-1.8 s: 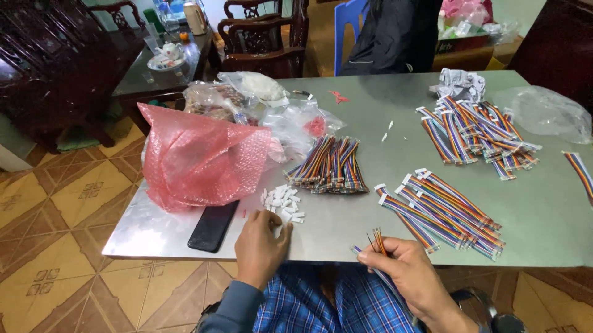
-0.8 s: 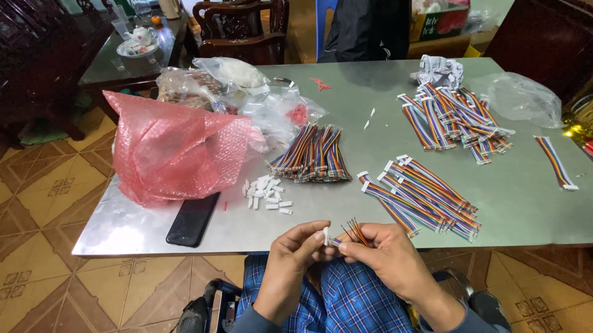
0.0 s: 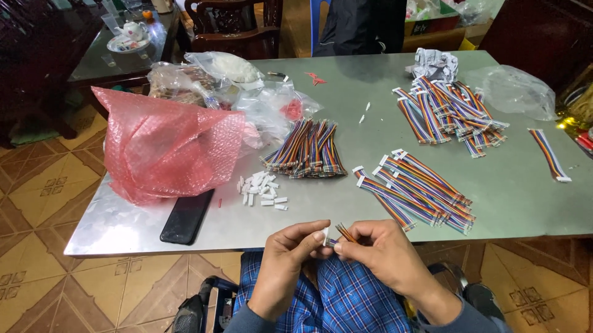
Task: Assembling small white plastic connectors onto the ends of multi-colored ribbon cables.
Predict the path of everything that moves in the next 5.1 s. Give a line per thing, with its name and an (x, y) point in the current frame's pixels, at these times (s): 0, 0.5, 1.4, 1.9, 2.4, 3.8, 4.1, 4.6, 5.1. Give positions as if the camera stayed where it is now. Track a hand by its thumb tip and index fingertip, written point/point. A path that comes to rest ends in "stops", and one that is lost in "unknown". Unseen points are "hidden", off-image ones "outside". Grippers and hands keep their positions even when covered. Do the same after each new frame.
multi-colored ribbon cable: (347, 237) (346, 236) (350, 238) (349, 234) (348, 234) (347, 230) (347, 230) (346, 232) (375, 242)
small white plastic connector: (325, 236) (328, 235) (330, 235) (329, 233) (328, 233) (329, 229) (328, 229) (327, 231) (315, 204)
left hand: (323, 234)/(330, 222) (326, 234)/(330, 221) (328, 238)/(333, 223) (329, 237)/(335, 224) (330, 235)/(334, 223) (329, 231)/(333, 220) (329, 231)/(333, 219) (327, 231)/(333, 224) (313, 207)/(318, 200)
right hand: (335, 243)/(342, 258) (335, 245)/(350, 256) (338, 244)/(352, 254) (340, 243)/(352, 256) (339, 242)/(353, 254) (337, 237)/(343, 248) (336, 239)/(343, 248) (335, 240)/(342, 249) (351, 232)/(355, 237)

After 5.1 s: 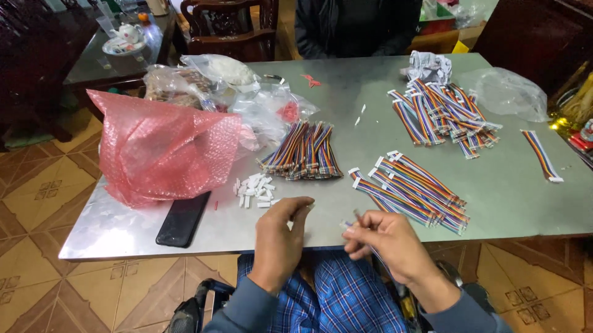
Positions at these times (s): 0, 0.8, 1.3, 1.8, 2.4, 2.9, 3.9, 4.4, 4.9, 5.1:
multi-colored ribbon cable: (369, 242) (343, 224) (352, 244) (353, 267) (364, 278) (369, 262) (350, 234) (349, 237) (348, 233) (352, 239)
small white plastic connector: (309, 205) (315, 213) (315, 213) (315, 213) (315, 213) (315, 213) (325, 229) (328, 233) stops
left hand: (308, 208)/(312, 202) (342, 258)/(343, 264) (349, 278)/(346, 290) (334, 254)/(334, 248) (340, 249)/(334, 252) (342, 242)/(338, 227) (323, 229)/(327, 220) (325, 233)/(330, 224) (329, 241)/(333, 227) (332, 241)/(333, 229)
right hand: (345, 233)/(350, 238) (332, 242)/(326, 238) (340, 230)/(339, 235) (333, 243)/(345, 254) (336, 259)/(352, 264) (343, 242)/(346, 246) (338, 239)/(337, 249) (337, 241)/(337, 249) (341, 242)/(353, 253) (339, 244)/(346, 257)

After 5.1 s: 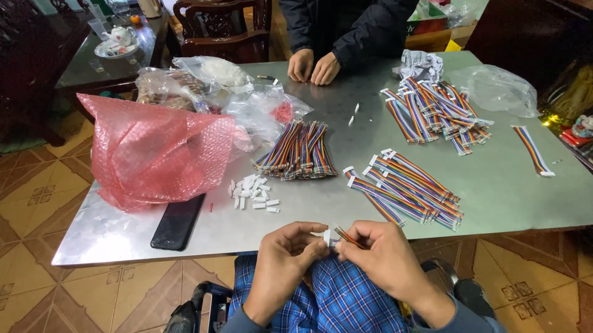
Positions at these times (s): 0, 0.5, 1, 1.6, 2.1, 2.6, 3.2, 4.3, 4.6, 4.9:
multi-colored ribbon cable: (347, 239) (337, 236) (339, 237) (335, 240) (337, 238) (336, 241) (337, 243) (354, 269) (350, 247) (328, 227)
small white plastic connector: (326, 237) (325, 236) (326, 235) (325, 232) (327, 231) (328, 234) (330, 232) (339, 224) (356, 199) (323, 176)
left hand: (327, 242)/(328, 229) (326, 241)/(328, 229) (324, 238)/(327, 227) (325, 234)/(330, 244) (323, 232)/(328, 248) (326, 236)/(327, 248) (326, 232)/(328, 249) (333, 226)/(336, 234) (358, 284)/(356, 290) (341, 267)/(342, 274)
right hand: (335, 244)/(342, 257) (333, 241)/(334, 251) (331, 243)/(330, 252) (328, 243)/(336, 257) (331, 244)/(329, 254) (329, 246)/(336, 256) (327, 249)/(335, 257) (333, 235)/(330, 243) (354, 211)/(350, 215) (326, 261)/(330, 265)

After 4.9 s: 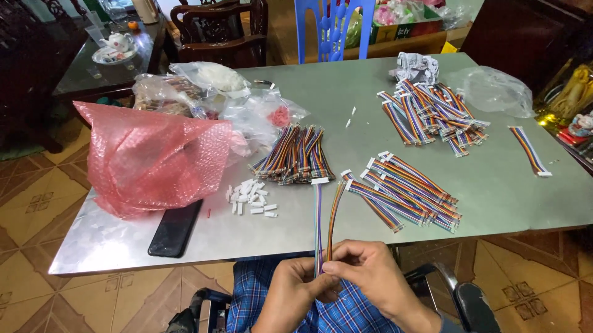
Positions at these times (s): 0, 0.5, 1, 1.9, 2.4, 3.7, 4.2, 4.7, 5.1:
multi-colored ribbon cable: (325, 231) (338, 253) (343, 284) (343, 298) (357, 292) (361, 291) (346, 270) (345, 268) (362, 284)
small white plastic connector: (320, 180) (338, 199) (325, 239) (327, 245) (327, 249) (325, 249) (324, 246) stops
left hand: (339, 272)/(340, 279) (353, 299)/(351, 301) (335, 271)/(308, 219) (332, 257)/(326, 262) (330, 254)/(327, 253) (324, 253)/(326, 244) (324, 251)/(323, 242) stops
right hand: (324, 266)/(328, 271) (339, 235)/(340, 238) (330, 256)/(344, 264) (330, 271)/(346, 278) (331, 254)/(333, 263) (334, 254)/(341, 266) (333, 251)/(328, 256) (332, 248)/(328, 255) (328, 251)/(329, 256)

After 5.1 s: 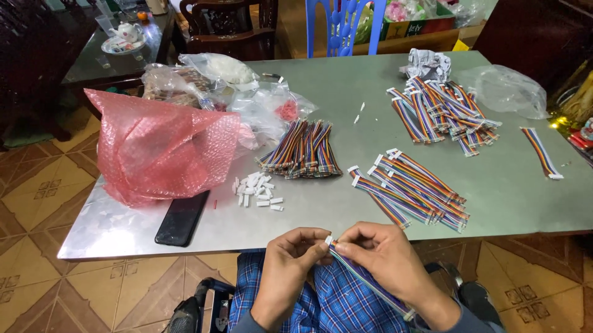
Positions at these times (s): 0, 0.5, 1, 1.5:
multi-colored ribbon cable: (369, 280) (357, 270) (348, 268) (344, 262)
left hand: (329, 243)/(331, 235) (330, 240)/(331, 233) (326, 236)/(330, 246) (328, 239)/(336, 249)

